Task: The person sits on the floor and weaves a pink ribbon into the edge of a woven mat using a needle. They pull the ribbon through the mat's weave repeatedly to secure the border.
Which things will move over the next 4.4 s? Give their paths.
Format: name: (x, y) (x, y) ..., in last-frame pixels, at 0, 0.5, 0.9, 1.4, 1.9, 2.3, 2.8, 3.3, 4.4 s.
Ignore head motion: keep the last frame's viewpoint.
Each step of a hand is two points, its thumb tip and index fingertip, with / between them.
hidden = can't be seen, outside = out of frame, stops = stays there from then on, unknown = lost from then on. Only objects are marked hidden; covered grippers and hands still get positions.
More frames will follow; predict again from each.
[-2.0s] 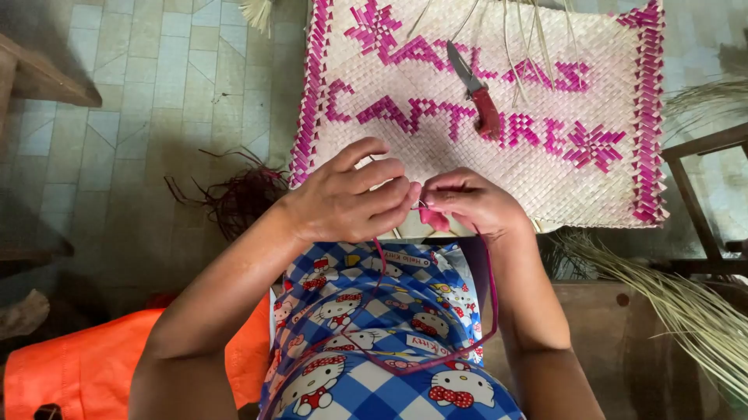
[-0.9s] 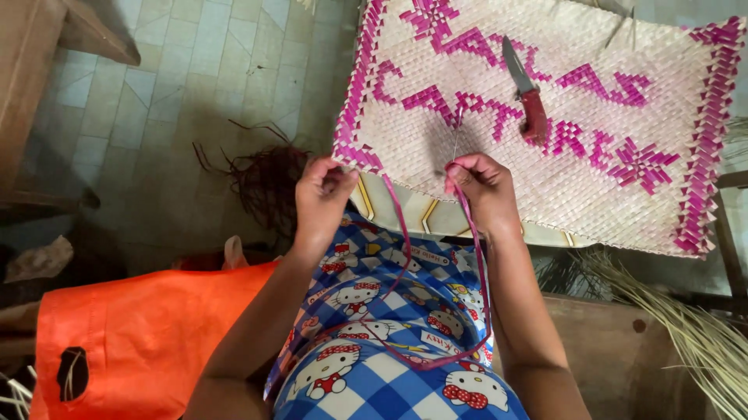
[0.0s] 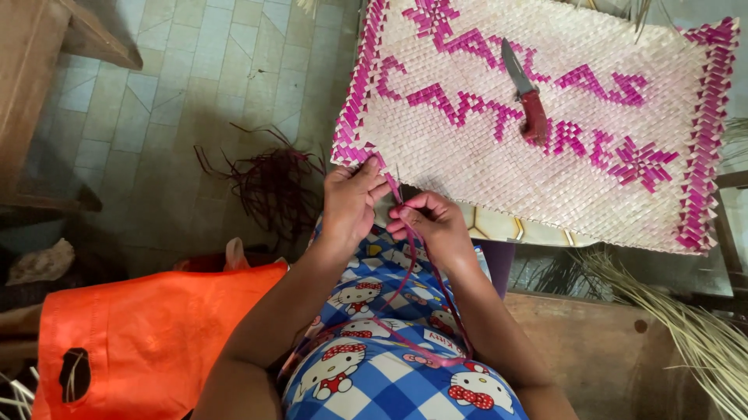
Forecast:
pink ribbon: (411, 268) (411, 282) (416, 297) (417, 310) (420, 322) stops
thin metal needle: (399, 181) (393, 191) (389, 195) (398, 195) hidden hidden hidden hidden hidden
left hand: (378, 155)/(374, 165) (375, 157)/(374, 169) (374, 153)/(374, 163) (395, 155)/(380, 147) (399, 149)/(395, 143) (400, 164)/(395, 157) (403, 168)/(397, 153) (405, 167)/(398, 153) (400, 172)/(393, 162)
right hand: (402, 209)/(403, 211) (400, 207)/(401, 211) (397, 211)/(397, 217) (400, 206)/(399, 211) (446, 220)/(445, 221) (436, 230)/(434, 229) (434, 229)/(434, 229) (437, 228)/(429, 229) (435, 226)/(432, 223)

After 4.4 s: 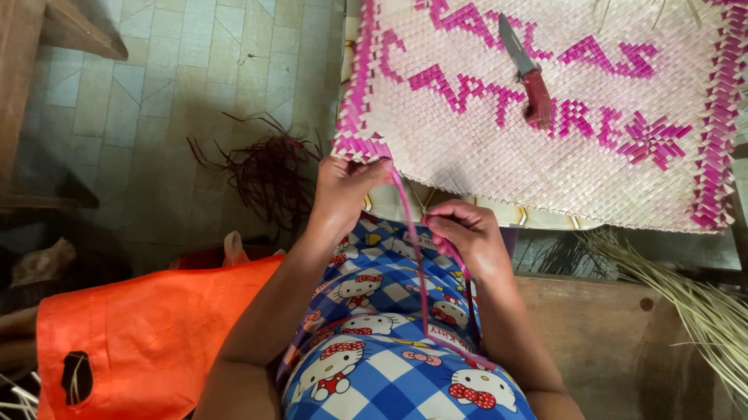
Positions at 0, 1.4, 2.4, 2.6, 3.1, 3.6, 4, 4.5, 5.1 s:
pink ribbon: (425, 324) (433, 323) (438, 318) (437, 319) (436, 275) (430, 275) (429, 273) (427, 260) (422, 247)
thin metal needle: hidden (412, 194) (408, 190) (404, 160) (392, 165) (389, 132) (387, 136) (379, 134) hidden
left hand: (392, 166)/(385, 157) (388, 156)/(382, 151) (374, 138)/(375, 152) (388, 148)/(389, 162) (370, 141)/(374, 147) (371, 158)/(383, 160) (367, 153)/(374, 165) (366, 156)/(376, 166) (383, 169)/(378, 167)
right hand: (432, 220)/(429, 217) (415, 207)/(415, 206) (412, 208)/(410, 217) (417, 198)/(410, 210) (369, 136)/(378, 131) (377, 55)/(376, 59) (391, 116)/(387, 116) (366, 115)/(367, 113) (398, 147)/(385, 148)

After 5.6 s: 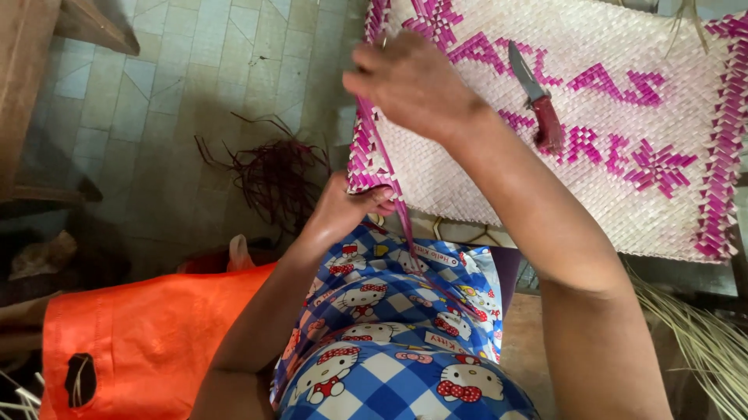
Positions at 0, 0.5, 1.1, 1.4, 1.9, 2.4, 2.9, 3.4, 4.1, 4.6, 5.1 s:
woven mat with pink lettering: (549, 123) (546, 119) (530, 114) (531, 115) (532, 118) (527, 120) (524, 120) (525, 121) (520, 118) (517, 118) (523, 118)
pink ribbon: (395, 187) (381, 162) (354, 119) (348, 112) (336, 100) (335, 106) (334, 109) (333, 124) (334, 114) (335, 122) (415, 119)
thin metal needle: hidden hidden (381, 149) (379, 151) (376, 154) (378, 162) (373, 165) (374, 169) (374, 170) (368, 170) (375, 171)
left hand: (394, 191)/(394, 193) (389, 192)/(389, 180) (381, 190)/(378, 195) (382, 190)/(379, 191) (386, 194)/(380, 188) (382, 194)/(375, 179) (378, 192)/(369, 177) (382, 193)/(365, 175) (388, 204)/(355, 163) (360, 163)/(362, 160) (368, 174)/(369, 163)
right hand: (385, 75)/(368, 86) outside/(406, 6) (380, 96)/(386, 100) (375, 97)/(380, 103) (352, 120)/(355, 122) (357, 131)/(362, 133) (354, 127)/(363, 131) (352, 141)/(355, 137) (351, 138)/(355, 125) (356, 147)/(357, 139) (353, 138)/(351, 136)

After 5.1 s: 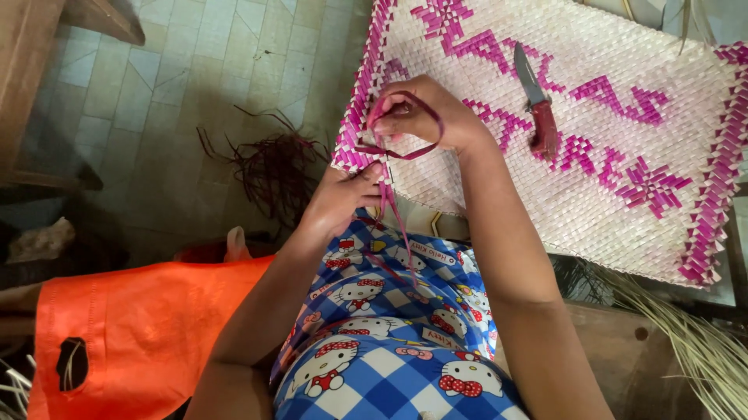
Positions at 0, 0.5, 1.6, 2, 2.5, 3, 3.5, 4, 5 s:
pink ribbon: (435, 117) (438, 93) (354, 108) (419, 129) (420, 130) (429, 106) (368, 94) (448, 85) (410, 121)
thin metal needle: (387, 166) (389, 172) (397, 186) (396, 171) (393, 170) (398, 176) (398, 175) (403, 175) (395, 168)
left hand: (380, 168)/(382, 157) (385, 170)/(387, 164) (379, 158)/(376, 164) (385, 176)/(388, 172) (388, 177)/(389, 181) (388, 183)/(390, 176) (387, 183)/(390, 176) (390, 186)/(390, 183) (384, 171)/(387, 171)
right hand: (370, 128)/(369, 127) (368, 81)/(372, 92) (421, 188)/(415, 184) (393, 189)/(397, 188) (403, 186)/(398, 186) (421, 112)/(419, 109) (371, 129)/(388, 127) (362, 25)/(360, 31) (393, 205)/(400, 202)

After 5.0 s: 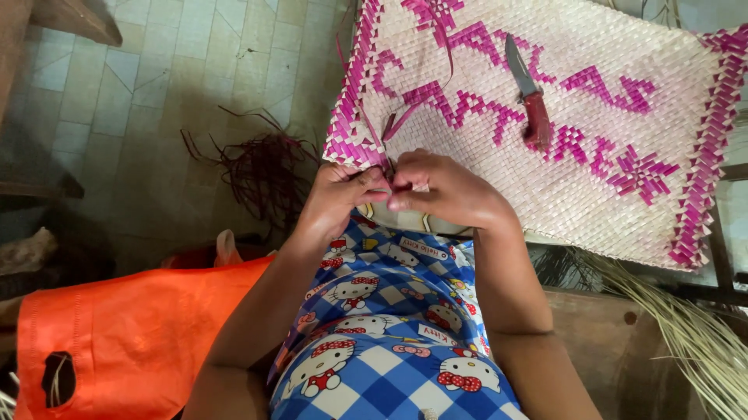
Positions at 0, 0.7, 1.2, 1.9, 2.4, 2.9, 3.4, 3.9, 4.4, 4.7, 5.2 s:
pink ribbon: (403, 119) (448, 62) (367, 63) (486, 29) (499, 42) (492, 48) (506, 49) (489, 62) (489, 59) (487, 57) (483, 54)
thin metal needle: (389, 167) (395, 171) (395, 172) (395, 169) (388, 175) (387, 179) (392, 185) (400, 204) (401, 203) (404, 203) (396, 191)
left hand: (378, 171)/(381, 170) (382, 177)/(381, 174) (384, 183)/(387, 178) (388, 174)/(386, 179) (375, 167)/(381, 167) (378, 170)/(375, 160) (384, 176)/(381, 164) (377, 168)/(373, 160) (380, 182)/(379, 172) (388, 187)/(384, 185) (383, 189)/(379, 179)
right hand: (390, 205)/(397, 201) (390, 139)/(390, 139) (368, 109)/(363, 105) (365, 144)/(362, 134) (368, 147)/(366, 137) (369, 155)/(366, 144) (373, 149)/(369, 139) (380, 195)/(387, 181) (389, 187)/(392, 190) (393, 188)/(395, 189) (360, 145)/(370, 144)

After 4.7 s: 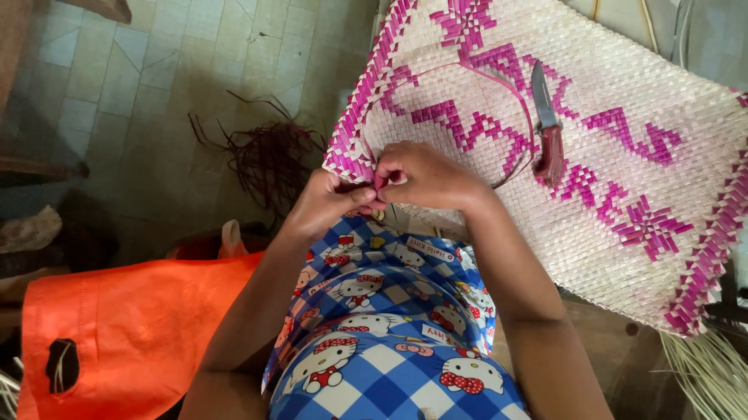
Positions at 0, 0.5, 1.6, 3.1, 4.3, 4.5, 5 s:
pink ribbon: (500, 79) (498, 75) (489, 67) (495, 68) (497, 66) stops
thin metal needle: (394, 211) (389, 197) (394, 200) (388, 198) (401, 194) (411, 198) (416, 192)
red-handled knife: (549, 127) (549, 127) (549, 127) (549, 127) (511, 137) (449, 172) (428, 186)
left hand: (381, 193)/(378, 190) (377, 193)/(375, 183) (385, 189)/(388, 198) (375, 181)/(381, 195) (367, 163)/(372, 180) (377, 165)/(379, 188) (356, 168)/(384, 182)
right hand: (384, 195)/(386, 196) (360, 146)/(371, 146) (356, 125)/(363, 125) (356, 121)/(365, 122) (512, 158)/(516, 140) (443, 175)/(452, 171) (403, 204)/(443, 190)

